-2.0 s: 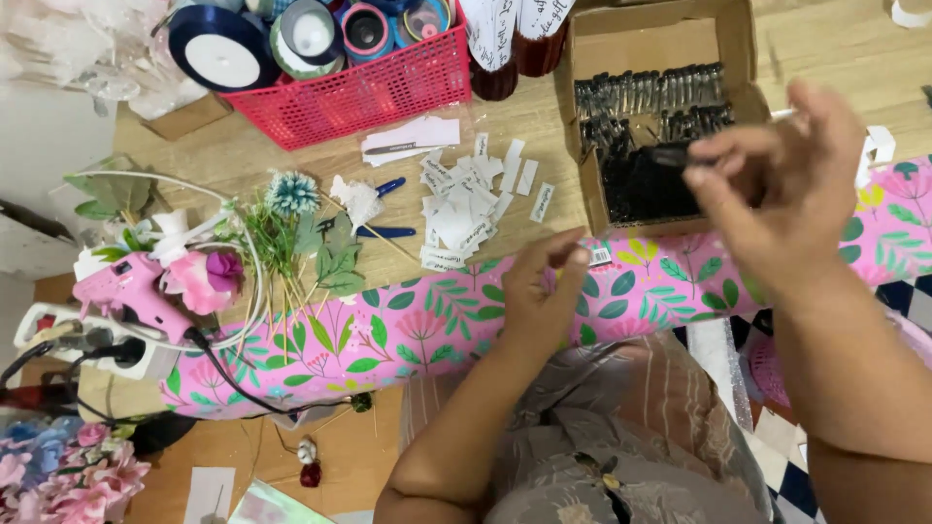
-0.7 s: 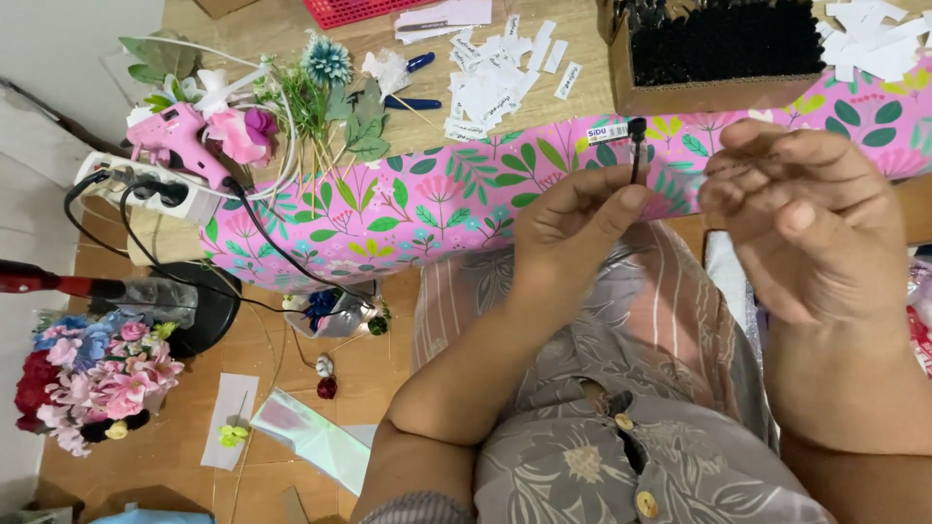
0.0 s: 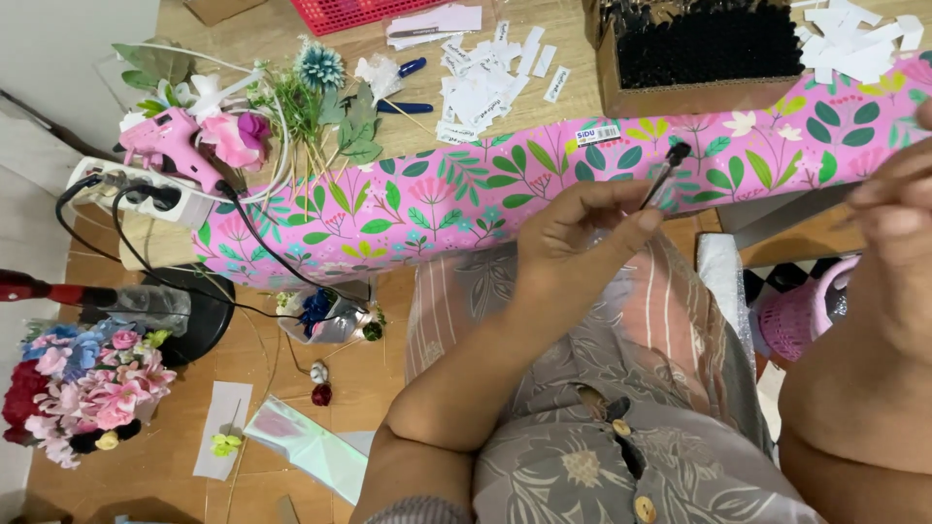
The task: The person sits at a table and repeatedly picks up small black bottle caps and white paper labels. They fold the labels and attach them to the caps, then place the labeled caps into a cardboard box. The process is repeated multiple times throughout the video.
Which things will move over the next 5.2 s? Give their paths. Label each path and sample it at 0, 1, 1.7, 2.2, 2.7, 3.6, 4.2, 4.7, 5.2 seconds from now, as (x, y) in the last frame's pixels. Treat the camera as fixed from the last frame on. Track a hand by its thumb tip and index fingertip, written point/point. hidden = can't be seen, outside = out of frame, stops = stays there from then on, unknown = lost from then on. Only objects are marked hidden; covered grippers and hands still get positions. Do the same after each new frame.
small clear vial with black cap: (663, 175) (676, 191) (685, 214) (691, 226) (710, 254) (699, 203) (701, 194) (694, 202) (688, 220)
clear sticker label with black lettering: hidden (682, 200) (683, 219) (686, 232) (703, 258) (692, 209) (694, 201) (688, 210) (683, 228)
left hand: (650, 224)/(640, 192) (661, 233)/(655, 198) (661, 236)/(664, 217) (665, 251)/(662, 228) (672, 271)/(630, 231) (669, 230)/(664, 212) (663, 226)/(670, 217) (669, 250)/(682, 209) (665, 309)/(697, 228)
right hand: (837, 201)/(848, 189) (680, 200)/(732, 113) (682, 241)/(708, 164) (695, 252)/(693, 195) (699, 279)/(677, 258) (691, 226)/(693, 205) (684, 223)/(697, 201) (676, 234)/(688, 179) (666, 265)/(667, 219)

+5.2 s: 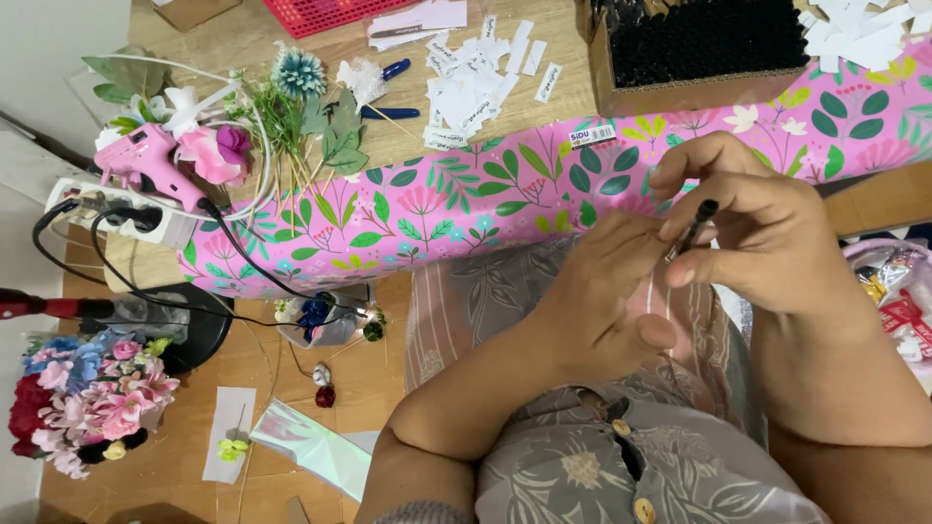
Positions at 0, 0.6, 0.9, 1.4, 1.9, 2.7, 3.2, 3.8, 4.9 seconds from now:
small clear vial with black cap: (690, 231) (677, 217) (669, 179) (680, 187) (662, 183) outside outside hidden hidden
clear sticker label with black lettering: (548, 82) (548, 82) (548, 82) (548, 82) (548, 82) (548, 82) (548, 82) hidden (598, 233)
clear sticker label with black lettering: (684, 240) (673, 224) (662, 185) (671, 193) (658, 186) hidden hidden hidden hidden
left hand: (668, 340)/(700, 242) (656, 230)/(653, 276) (635, 204)/(663, 214) (665, 212)/(654, 184) (657, 188)/(637, 184) (575, 142)/(551, 113) (569, 139)/(550, 114) (513, 159)/(505, 138) (581, 233)/(579, 222)
right hand: (667, 279)/(668, 230) (639, 266)/(663, 194) (683, 223)/(682, 137) (696, 180)/(700, 159) (684, 165)/(690, 154) outside outside (552, 97)/(555, 98) (611, 230)/(612, 206)

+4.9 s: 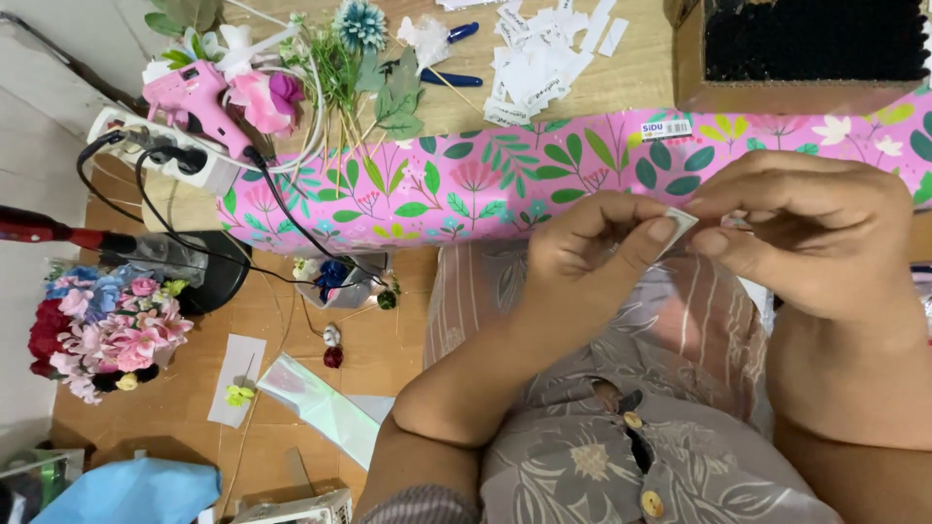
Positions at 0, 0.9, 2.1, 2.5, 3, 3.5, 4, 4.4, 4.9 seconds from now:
clear sticker label with black lettering: (673, 231) (749, 286) (741, 286) (736, 286) (735, 285) (738, 285) (741, 285) (749, 291) (741, 294)
left hand: (662, 230)/(661, 218) (751, 294)/(746, 284) (739, 289)/(723, 280) (733, 284)/(723, 276) (732, 283)/(724, 277) (735, 282)/(729, 276) (736, 290)/(727, 275) (748, 300)/(740, 285) (740, 296)/(730, 286)
right hand: (692, 230)/(697, 205) (761, 296)/(763, 270) (744, 293)/(753, 270) (741, 297)/(754, 269) (743, 297)/(757, 267) (743, 295)/(756, 267) (741, 289)/(761, 271) (738, 280)/(753, 284) (746, 298)/(750, 281)

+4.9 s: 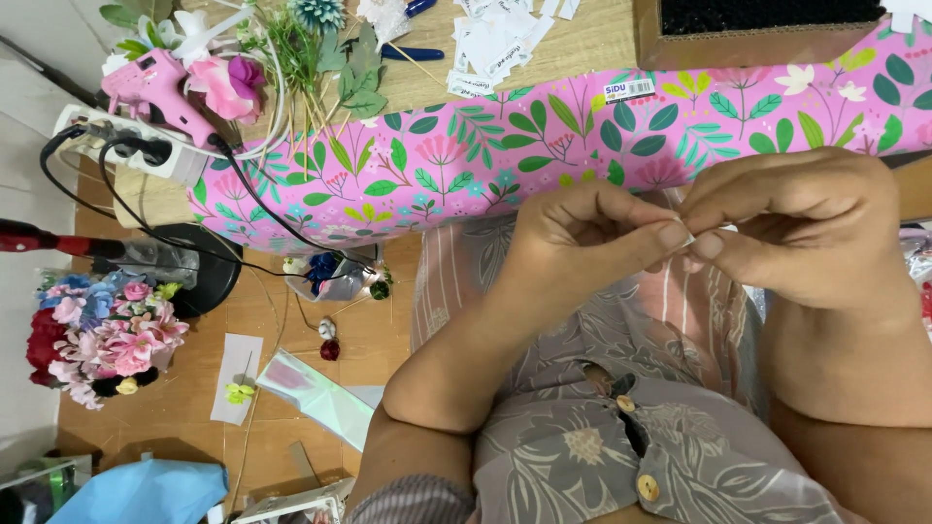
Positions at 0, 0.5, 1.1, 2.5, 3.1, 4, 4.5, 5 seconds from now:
clear sticker label with black lettering: (684, 240) (684, 238) (686, 237) (684, 230) (669, 200) (666, 193) (639, 170) (654, 161)
white label backing strip: hidden hidden hidden hidden hidden (728, 222) (745, 152) outside
left hand: (674, 237)/(664, 228) (671, 233)/(661, 227) (675, 236)/(667, 226) (671, 235)/(662, 224) (672, 210)/(642, 187) (664, 213)/(660, 200) (587, 158)/(600, 164) (613, 135)/(622, 133)
right hand: (688, 243)/(691, 226) (684, 246)/(685, 221) (687, 239)/(683, 227) (681, 234)/(698, 231) (682, 201)/(694, 207) (674, 197)/(692, 206) (792, 142)/(806, 145) outside

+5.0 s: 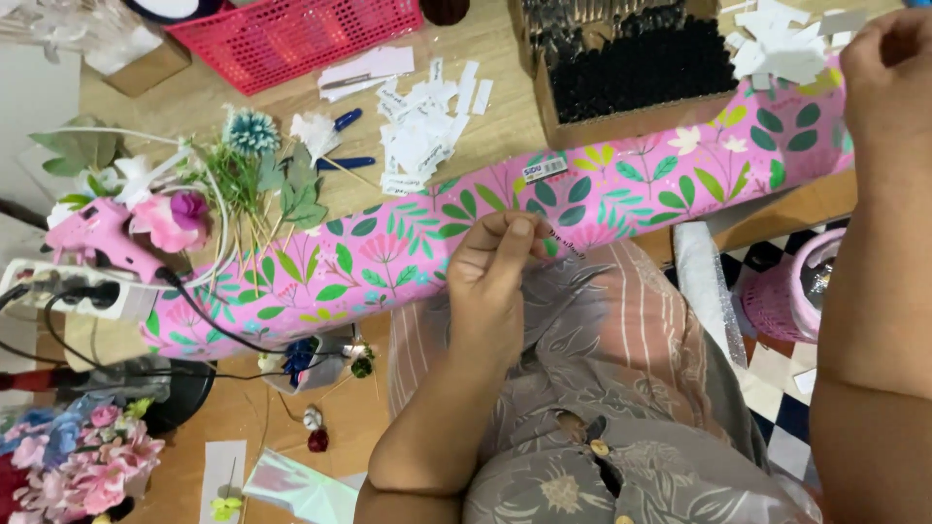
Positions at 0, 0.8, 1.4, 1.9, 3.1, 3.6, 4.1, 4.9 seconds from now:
clear sticker label with black lettering: (562, 243) (616, 227) (621, 249) (614, 251) (619, 240) (616, 234) (624, 231) (612, 224)
left hand: (522, 226)/(531, 222) (594, 201)/(600, 205) (592, 214)/(611, 220) (587, 217)/(602, 221) (583, 211)/(588, 221) (576, 210)/(582, 211) (588, 209)/(590, 209) (580, 198)/(586, 204)
right hand: (872, 32)/(852, 50) (650, 214)/(657, 149) (638, 258)/(647, 242) (642, 273)/(664, 230) (638, 239)/(659, 234) (819, 38)/(808, 43) (797, 69)/(811, 78) (866, 7)/outside

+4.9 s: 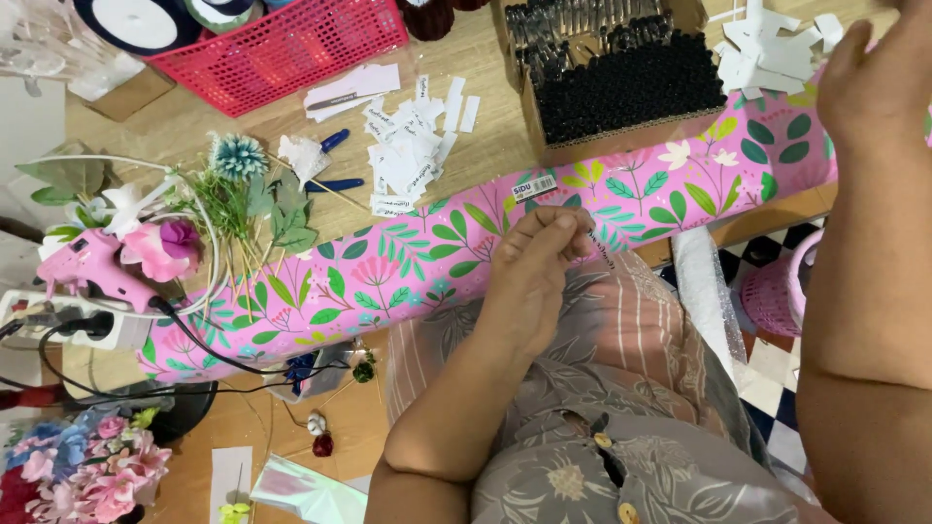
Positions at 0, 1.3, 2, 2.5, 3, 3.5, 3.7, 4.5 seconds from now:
small clear vial with black cap: hidden hidden hidden hidden hidden (604, 105) (590, 167) (552, 252)
clear sticker label with black lettering: (600, 247) hidden outside outside outside (683, 25) (642, 75) (642, 272)
left hand: (567, 221)/(573, 227) (575, 242)/(628, 258) (524, 40)/(530, 27) (530, 60)/(522, 78) (521, 46)/(526, 63) (587, 72)/(594, 85) (585, 138)/(594, 138) (556, 296)/(553, 257)
right hand: (860, 13)/outside (656, 222)/(747, 106) (746, 9)/outside (742, 55)/outside (763, 52)/(836, 13) (641, 135)/(788, 25) (612, 173)/(748, 70) (648, 287)/(715, 195)

